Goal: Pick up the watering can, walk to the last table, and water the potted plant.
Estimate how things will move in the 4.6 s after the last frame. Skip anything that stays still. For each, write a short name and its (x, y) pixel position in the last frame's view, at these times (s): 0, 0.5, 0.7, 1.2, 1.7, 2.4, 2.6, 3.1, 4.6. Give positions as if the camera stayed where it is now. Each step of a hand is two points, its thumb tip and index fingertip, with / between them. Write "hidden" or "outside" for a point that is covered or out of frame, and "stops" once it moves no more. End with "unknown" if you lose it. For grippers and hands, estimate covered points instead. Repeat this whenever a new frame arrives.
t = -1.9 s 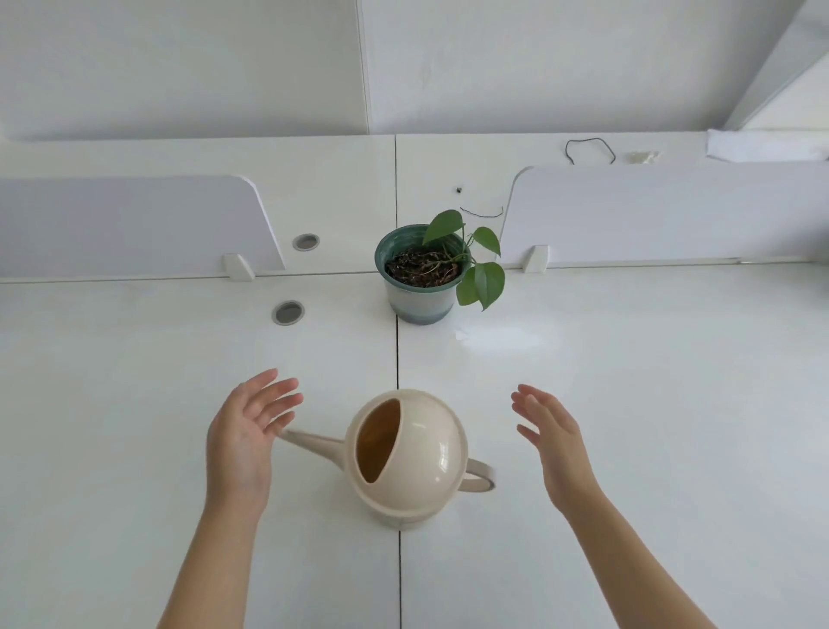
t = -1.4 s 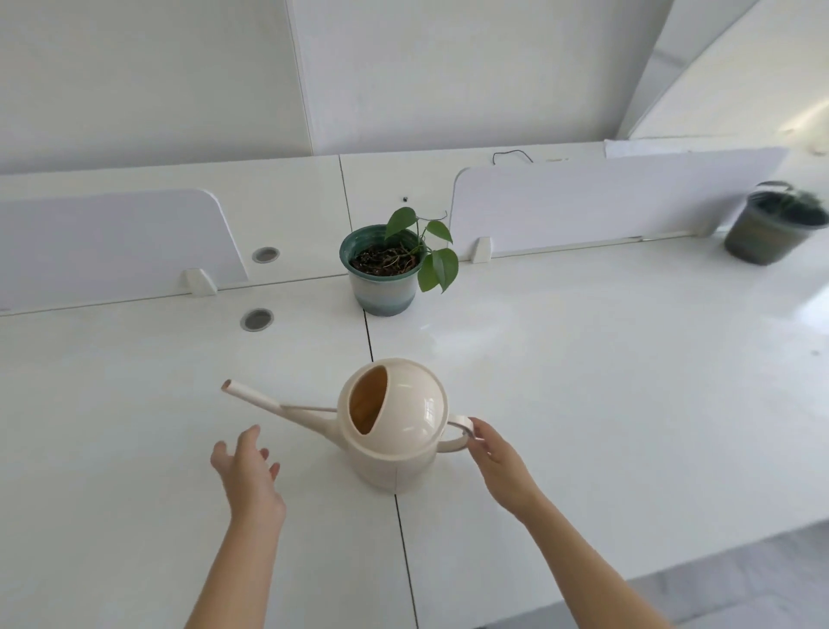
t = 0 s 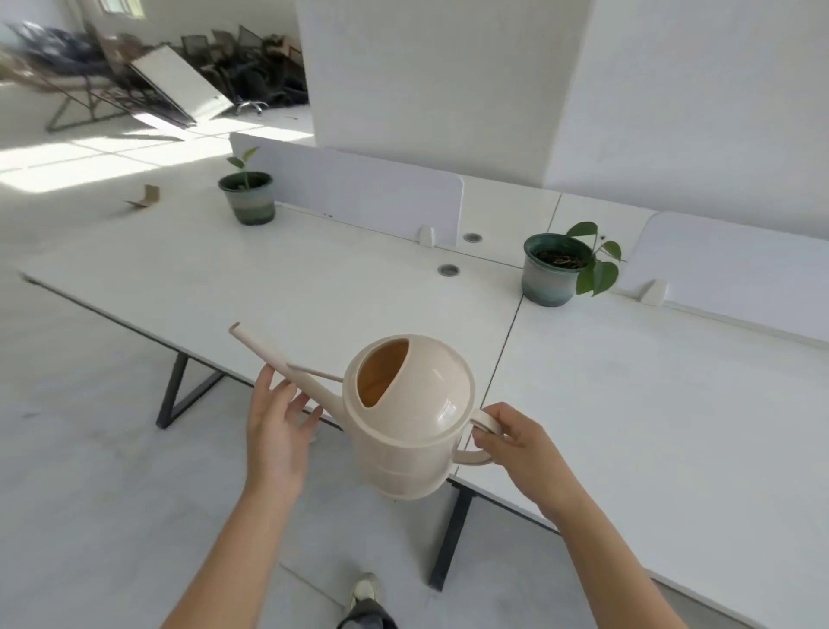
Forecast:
cream watering can: (408, 412) (150, 490) (1, 521) outside outside outside outside (118, 222) (207, 198)
left hand: (298, 379)/(288, 345) outside outside outside outside outside outside (81, 192)/(84, 178) (212, 176)/(226, 183)
right hand: (473, 430)/(472, 437) (242, 472)/(228, 480) (112, 491)/(77, 498) outside outside outside (7, 260)/(9, 264) (135, 236)/(122, 229) (183, 178)/(175, 177)

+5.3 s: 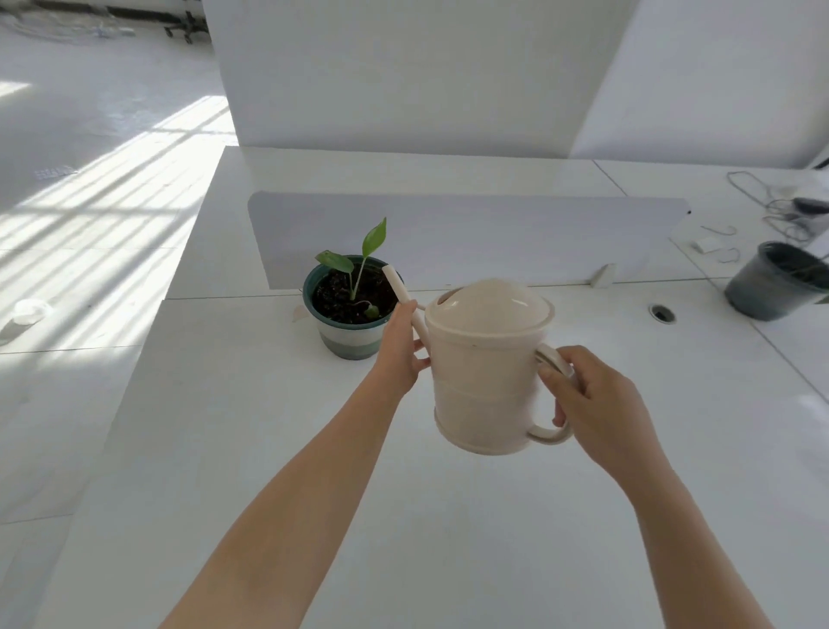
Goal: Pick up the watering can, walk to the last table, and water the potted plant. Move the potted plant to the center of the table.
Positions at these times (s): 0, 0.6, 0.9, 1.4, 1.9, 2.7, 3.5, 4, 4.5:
cream watering can: (487, 366) (458, 385) (440, 363) (487, 360) (467, 383) (386, 460) (309, 518) (294, 532) (294, 532)
left hand: (420, 306)/(429, 308) (384, 334)/(392, 337) (376, 315)/(378, 321) (421, 303)/(429, 304) (404, 325)/(411, 330) (255, 430)/(258, 404) (132, 576)/(110, 538) (111, 577)/(93, 547) (291, 338)/(281, 326)
right hand: (542, 364)/(540, 375) (515, 377)/(516, 386) (492, 349)/(494, 361) (538, 348)/(537, 361) (526, 386)/(529, 399) (460, 495)/(454, 501) (371, 537)/(365, 548) (372, 523)/(377, 472) (411, 350)/(410, 349)

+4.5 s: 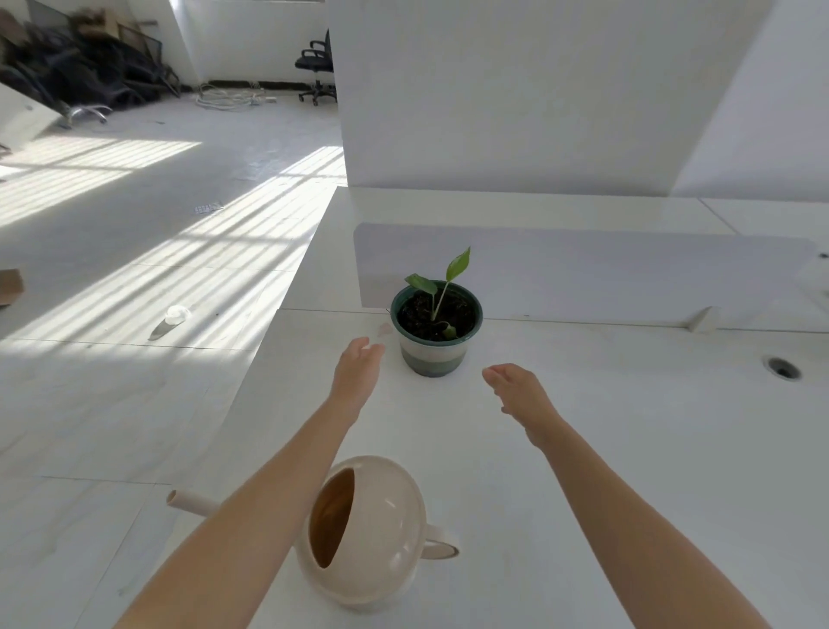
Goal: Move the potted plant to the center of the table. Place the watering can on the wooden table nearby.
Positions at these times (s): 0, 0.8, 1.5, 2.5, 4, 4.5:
cream watering can: (363, 532) (363, 532) (363, 532) (363, 532) (362, 515) (451, 574)
left hand: (379, 345)/(371, 335) (392, 299)/(416, 293) (395, 290)/(424, 289) (349, 327)/(343, 313) (252, 528)/(256, 516) (317, 516)/(330, 515)
right hand: (484, 369)/(483, 369) (475, 323)/(476, 306) (455, 323)/(470, 308) (473, 364)/(475, 343) (438, 536)/(436, 542) outside

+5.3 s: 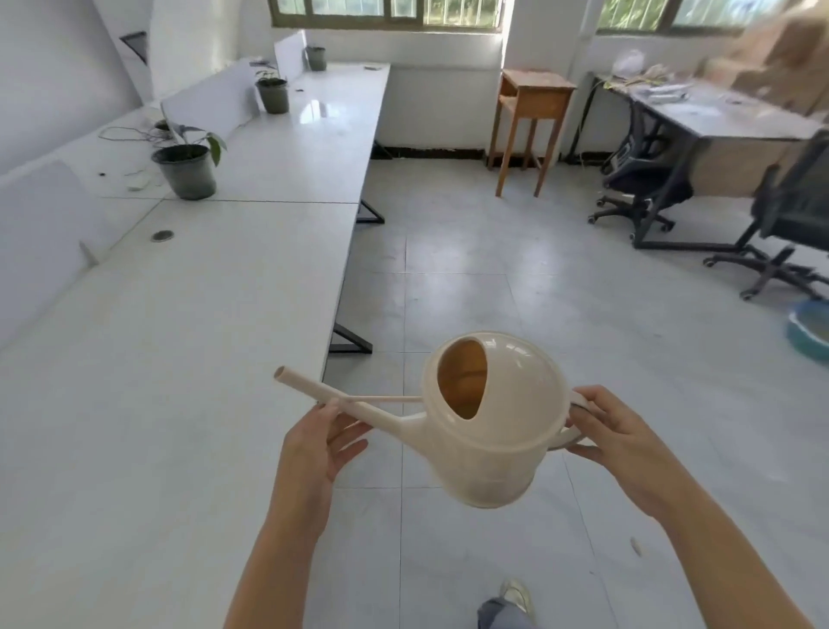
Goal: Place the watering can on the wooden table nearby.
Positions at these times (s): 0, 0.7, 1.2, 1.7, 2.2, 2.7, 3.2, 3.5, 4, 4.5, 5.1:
cream watering can: (492, 415) (571, 316) (552, 229) (567, 183) (584, 147) (584, 120) (591, 102) (587, 95) (571, 78) (564, 73) (555, 66)
left hand: (334, 400)/(360, 401) (486, 273)/(505, 275) (482, 187)/(492, 188) (517, 150)/(525, 149) (544, 117)/(550, 116) (547, 97)/(552, 96) (560, 81)/(565, 81) (558, 77)/(564, 76) (545, 62)/(549, 61) (541, 62)/(544, 61) (534, 58)/(537, 56)
right hand: (553, 404)/(551, 411) (637, 293)/(632, 293) (596, 181)/(586, 202) (602, 148)/(598, 156) (614, 122)/(612, 120) (608, 88)/(604, 101) (614, 78)/(610, 85) (606, 78)/(605, 80) (586, 63)/(585, 66) (579, 54)/(576, 62) (567, 51)/(567, 55)

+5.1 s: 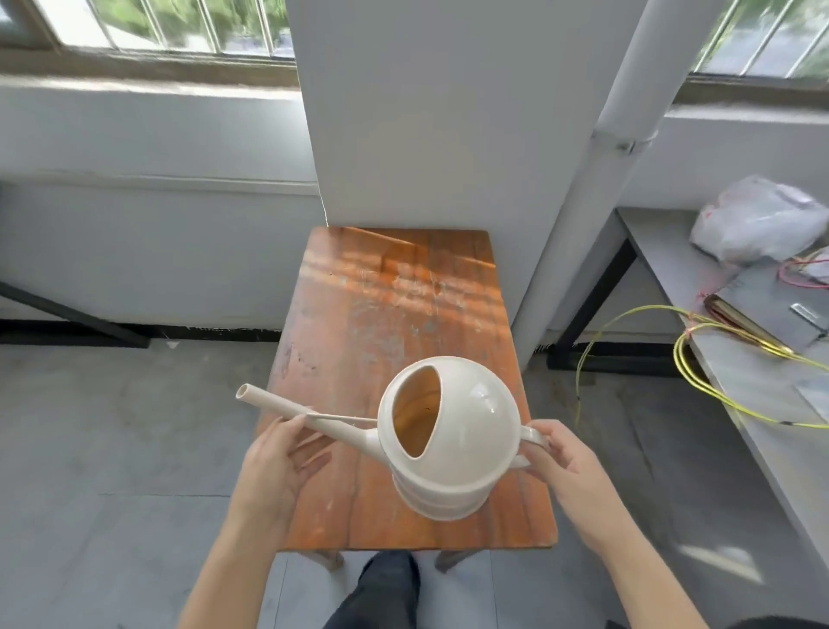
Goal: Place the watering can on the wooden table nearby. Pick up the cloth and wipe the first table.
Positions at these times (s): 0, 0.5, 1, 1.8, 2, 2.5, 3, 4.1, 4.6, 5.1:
cream watering can: (447, 434) (437, 289) (421, 238) (418, 236) (418, 236) (418, 236) hidden hidden hidden hidden
left hand: (305, 416)/(321, 413) (334, 265)/(340, 262) (341, 223)/(347, 218) (312, 286)/(320, 285) (299, 347)/(306, 342) outside outside outside outside outside
right hand: (509, 433)/(506, 437) (481, 290)/(475, 287) (457, 230)/(456, 229) (473, 279)/(474, 271) (460, 325)/(459, 314) outside/(314, 615) outside outside outside outside

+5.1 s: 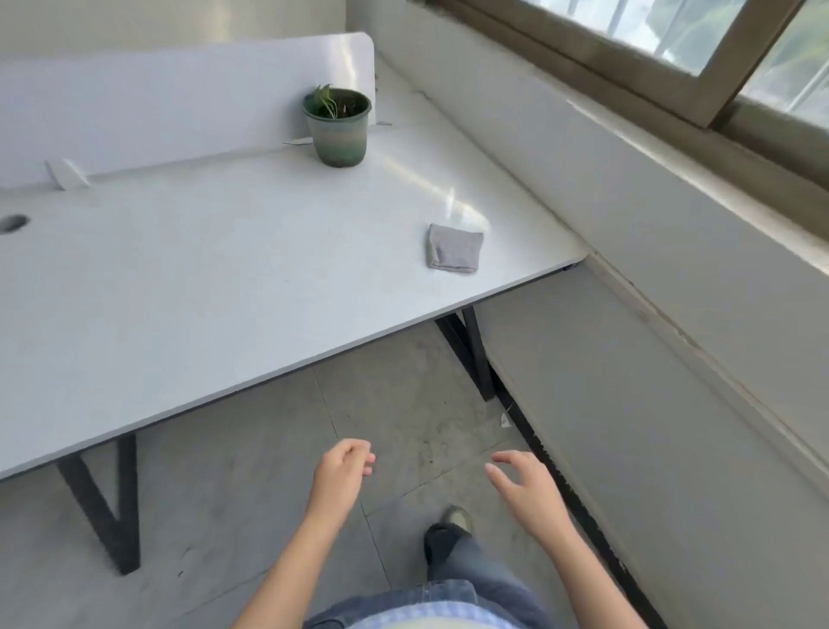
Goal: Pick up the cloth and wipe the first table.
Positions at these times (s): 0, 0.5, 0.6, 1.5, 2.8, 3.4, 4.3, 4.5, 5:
gray cloth: (455, 248) (455, 248) (455, 248) (399, 162) (378, 188) (304, 192) (413, 210) (395, 233) (423, 216)
left hand: (365, 446)/(377, 453) (367, 340)/(373, 335) (352, 308)/(354, 302) (343, 255)/(320, 257) (340, 254)/(315, 249) (339, 254)/(315, 250) (342, 250)/(324, 257) (341, 246)/(315, 237) (352, 250)/(345, 249)
right hand: (487, 463)/(486, 457) (470, 295)/(470, 280) (457, 259)/(461, 243) (385, 175)/(387, 161) (376, 194)/(367, 192) (311, 200)/(305, 202) (414, 225)/(408, 222) (411, 245)/(395, 239) (441, 219)/(423, 208)

